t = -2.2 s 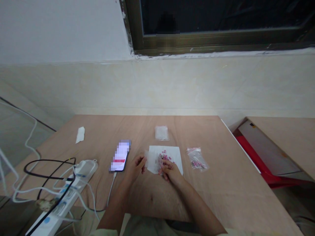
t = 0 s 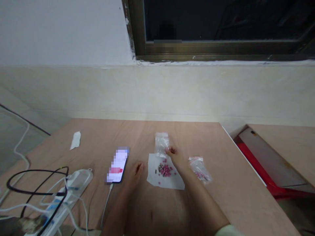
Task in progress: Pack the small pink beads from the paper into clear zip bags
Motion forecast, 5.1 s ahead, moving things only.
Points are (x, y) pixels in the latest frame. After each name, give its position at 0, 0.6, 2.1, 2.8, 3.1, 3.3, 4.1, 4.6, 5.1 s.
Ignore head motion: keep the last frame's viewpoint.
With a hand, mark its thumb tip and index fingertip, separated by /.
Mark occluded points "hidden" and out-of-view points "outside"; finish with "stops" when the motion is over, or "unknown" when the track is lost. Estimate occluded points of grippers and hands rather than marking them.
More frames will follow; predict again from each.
clear zip bag: (200, 169) (200, 169) (165, 176) (158, 184) (155, 182) (155, 177) (152, 175) (152, 172) (155, 172)
right hand: (165, 149)/(166, 153) (172, 143)/(175, 143) (166, 172)/(167, 169) (157, 183)/(160, 190) (161, 181)/(164, 188) (158, 177)/(158, 178) (163, 174)/(164, 175) (162, 176)/(164, 181) (164, 175)/(165, 180)

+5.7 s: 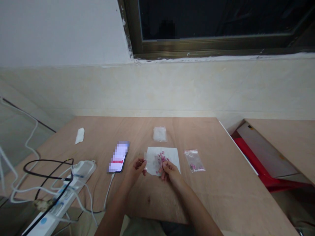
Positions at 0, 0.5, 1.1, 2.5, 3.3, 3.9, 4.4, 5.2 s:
clear zip bag: (154, 163) (156, 155) (160, 176) (156, 178) (156, 172) (156, 176) (157, 163) (158, 133)
left hand: (148, 162)/(145, 163) (147, 155)/(146, 151) (152, 165)/(153, 168) (155, 165)/(156, 168) (154, 160)/(154, 164) (153, 165)/(153, 168) (143, 161)/(145, 162) (140, 165)/(142, 167)
right hand: (163, 163)/(162, 167) (166, 156)/(164, 157) (165, 161)/(165, 162) (159, 166)/(160, 167) (162, 159)/(164, 163) (159, 164)/(162, 167) (162, 164)/(165, 169) (162, 135)/(164, 132)

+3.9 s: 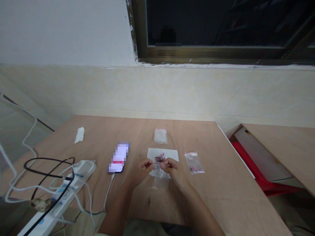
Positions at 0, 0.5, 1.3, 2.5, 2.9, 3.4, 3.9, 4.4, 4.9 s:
clear zip bag: (159, 176) (160, 163) (160, 135) stops
clear zip bag: (194, 163) (194, 163) (194, 163) (189, 161) (164, 175) (156, 169) (154, 172) (156, 176) (155, 171)
left hand: (155, 165)/(155, 169) (144, 162)/(146, 163) (140, 166)/(142, 168) (142, 166)/(144, 165) (158, 178)/(160, 180) (154, 174)/(151, 175) (154, 173)/(154, 178) (155, 183)/(155, 185) (149, 169)/(149, 175)
right hand: (161, 164)/(164, 168) (164, 165)/(166, 170) (163, 137)/(165, 134) (193, 161)/(188, 160) (169, 170)/(167, 170) (154, 169)/(157, 175) (155, 170)/(156, 176) (158, 179)/(155, 173) (156, 167)/(156, 169)

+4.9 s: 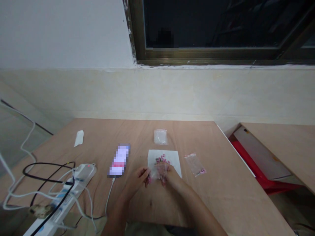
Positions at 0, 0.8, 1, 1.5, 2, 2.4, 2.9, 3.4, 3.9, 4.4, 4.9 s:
clear zip bag: (156, 172) (150, 167) (150, 167) (153, 165) (155, 163) (154, 164) (163, 161) (159, 172) (159, 174) (160, 170) (162, 154)
left hand: (150, 170)/(150, 177) (143, 165)/(143, 168) (144, 167)/(142, 168) (147, 161)/(144, 163) (150, 159)/(147, 161) (149, 161)/(147, 163) (144, 165)/(144, 163) (154, 165)/(155, 168) (155, 168)/(155, 171) (155, 159)/(156, 163) (144, 160)/(145, 162)
right hand: (157, 168)/(157, 171) (160, 167)/(162, 170) (160, 166)/(162, 169) (162, 165)/(163, 169) (163, 165)/(163, 169) (163, 165)/(163, 169) (169, 155)/(169, 158) (165, 162)/(164, 166) (162, 166)/(162, 170) (161, 157)/(164, 163) (164, 154)/(166, 159)

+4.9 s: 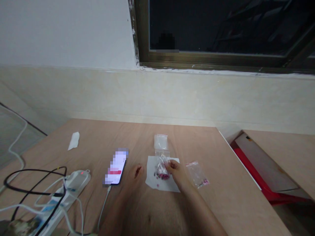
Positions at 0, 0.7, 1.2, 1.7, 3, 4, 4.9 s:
clear zip bag: (163, 163) (161, 140) stops
clear zip bag: (198, 174) (198, 174) (198, 174) (197, 175) (155, 182) (155, 178) (152, 177)
left hand: (143, 168)/(145, 170) (143, 175)/(144, 174) (143, 175)/(144, 174) (144, 176)/(144, 174) (152, 175)/(147, 180) (150, 176)/(148, 183) (146, 175)/(144, 180)
right hand: (165, 162)/(167, 168) (162, 140)/(165, 138) (188, 170)/(192, 167) (200, 180)/(196, 179) (156, 175)/(159, 181) (161, 176)/(159, 173) (162, 178)/(163, 182)

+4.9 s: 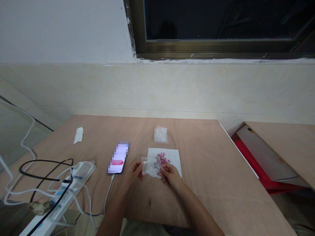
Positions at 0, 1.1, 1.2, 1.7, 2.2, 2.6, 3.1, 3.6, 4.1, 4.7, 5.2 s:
clear zip bag: (151, 167) (150, 165) (150, 165) (157, 169) (159, 172) (160, 172) (161, 178) (162, 148) (161, 133) stops
left hand: (145, 165)/(144, 169) (144, 166)/(143, 170) (144, 168)/(144, 171) (152, 163)/(154, 164) (153, 164)/(153, 169) (158, 163)/(158, 168) (155, 169)/(155, 173) (145, 159)/(146, 161) (144, 163)/(145, 164) (144, 164)/(145, 164) (144, 173)/(145, 174)
right hand: (160, 167)/(162, 171) (161, 166)/(161, 167) (162, 165)/(161, 167) (163, 166)/(163, 167) (165, 163)/(168, 167) (162, 161)/(164, 165) (164, 166)/(165, 171) (164, 150)/(166, 156) (161, 133)/(163, 133) (172, 137)/(174, 138) (186, 169)/(186, 172)

